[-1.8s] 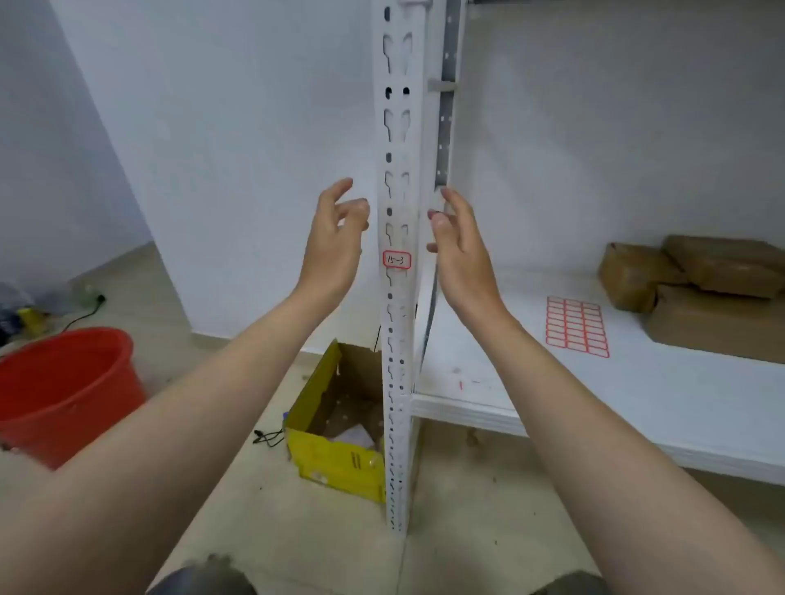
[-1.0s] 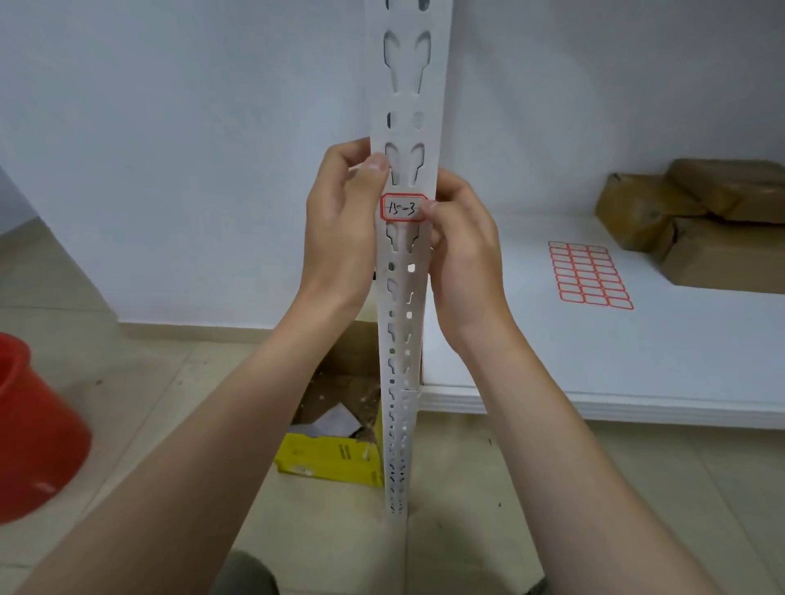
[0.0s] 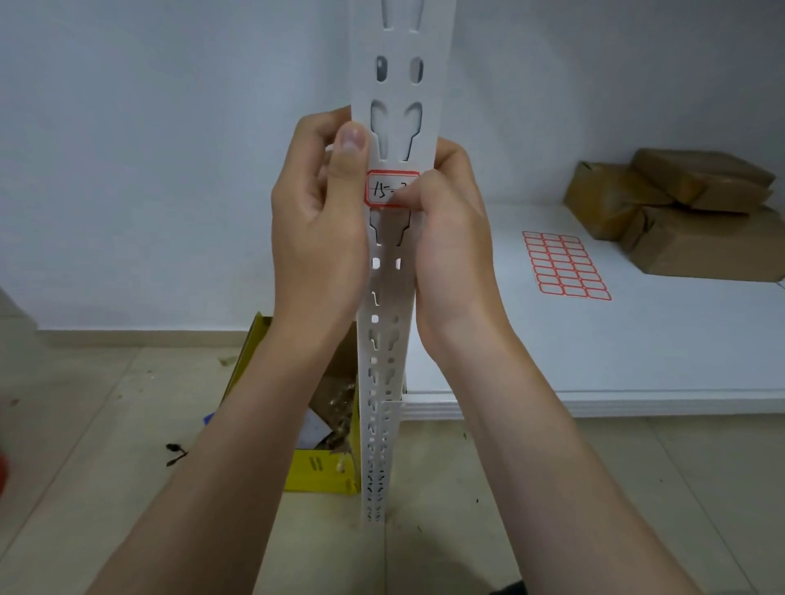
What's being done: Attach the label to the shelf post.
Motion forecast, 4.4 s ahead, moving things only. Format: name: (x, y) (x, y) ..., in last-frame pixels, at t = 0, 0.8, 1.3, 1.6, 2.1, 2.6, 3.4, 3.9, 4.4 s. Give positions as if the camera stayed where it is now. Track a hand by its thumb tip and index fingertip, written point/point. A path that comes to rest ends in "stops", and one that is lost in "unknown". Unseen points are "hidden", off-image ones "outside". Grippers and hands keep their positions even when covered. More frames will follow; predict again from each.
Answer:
left hand: (344, 134)/(368, 147) (342, 122)/(373, 132) (343, 119)/(372, 134) (341, 119)/(374, 134) (340, 120)/(368, 135) (413, 171)/(381, 126) (412, 167)/(400, 142) (406, 167)/(394, 138) (411, 159)/(398, 143)
right hand: (390, 192)/(384, 159) (392, 192)/(382, 158) (411, 180)/(381, 154) (412, 182)/(381, 153) (399, 193)/(380, 158) (436, 180)/(382, 149) (428, 172)/(389, 162) (430, 165)/(390, 167) (429, 163)/(386, 169)

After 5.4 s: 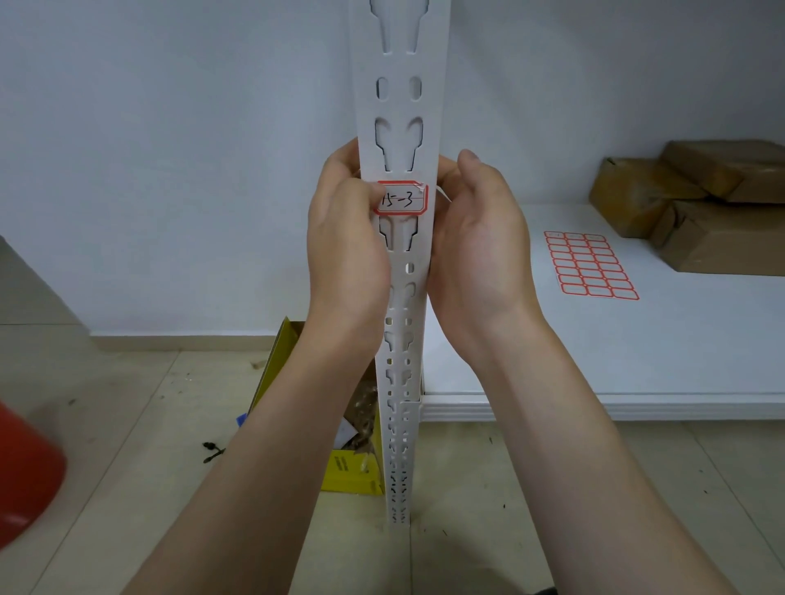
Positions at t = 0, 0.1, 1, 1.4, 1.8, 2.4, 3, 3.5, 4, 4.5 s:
left hand: (367, 198)/(384, 151) (368, 202)/(387, 148) (382, 196)/(394, 160) (382, 200)/(397, 161) (375, 187)/(388, 153) (384, 207)/(420, 171) (382, 209)/(417, 165) stops

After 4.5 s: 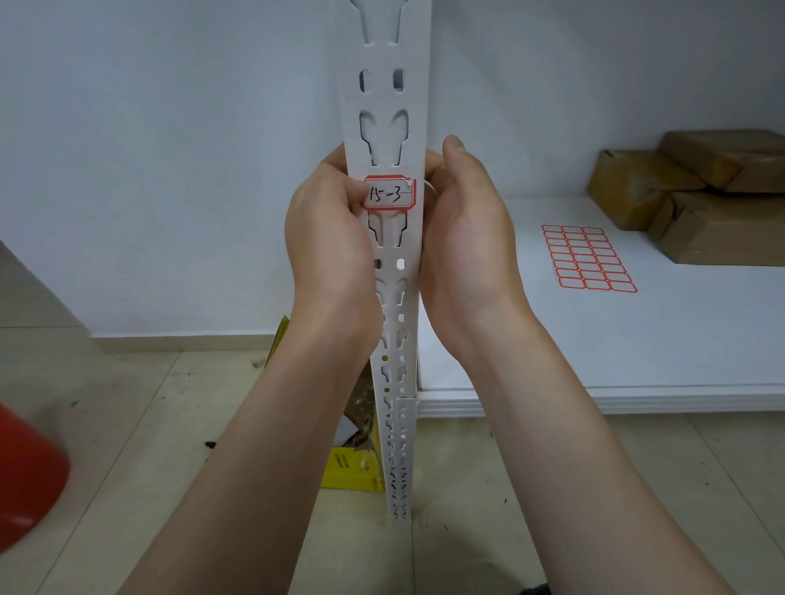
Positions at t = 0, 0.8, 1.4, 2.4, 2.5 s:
left hand: (365, 206)/(408, 160) (354, 180)/(334, 164) (353, 157)/(347, 172) (367, 202)/(410, 183) (365, 203)/(406, 178)
right hand: (441, 150)/(372, 166) (460, 157)/(402, 170) (451, 157)/(393, 169) (445, 156)/(391, 171) (444, 156)/(391, 173)

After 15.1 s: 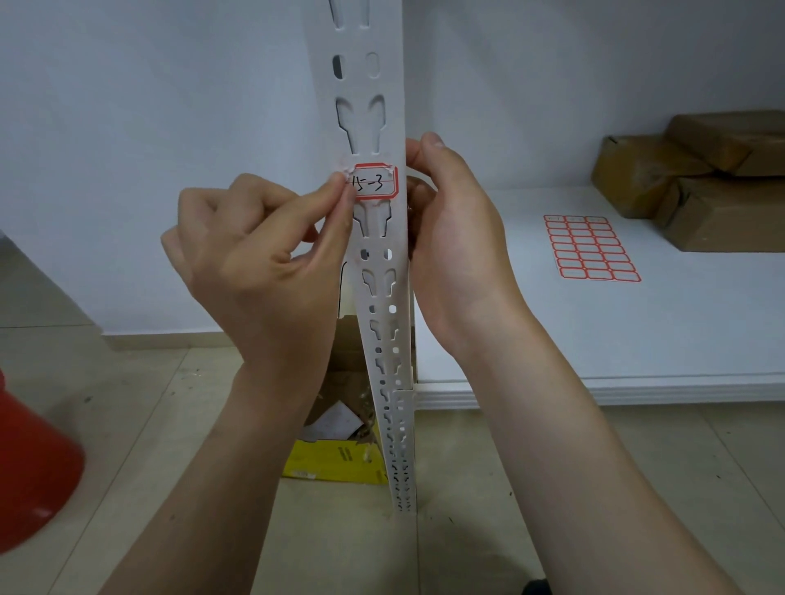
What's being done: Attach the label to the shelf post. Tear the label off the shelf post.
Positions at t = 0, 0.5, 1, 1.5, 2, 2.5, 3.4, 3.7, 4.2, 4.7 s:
left hand: (331, 176)/(320, 176) (333, 168)/(336, 186) (339, 179)/(348, 186) (311, 185)/(317, 175) (334, 173)/(323, 174) (326, 175)/(329, 193) (328, 166)/(362, 164) (337, 167)/(379, 174) (349, 165)/(386, 173) (334, 161)/(384, 182)
right hand: (417, 146)/(370, 163) (413, 149)/(375, 162) (411, 150)/(375, 164) (418, 151)/(373, 168) (416, 145)/(373, 165) (412, 149)/(372, 160) (408, 176)/(414, 159) (396, 170)/(394, 171) (392, 171)/(391, 175) (389, 172)/(390, 181)

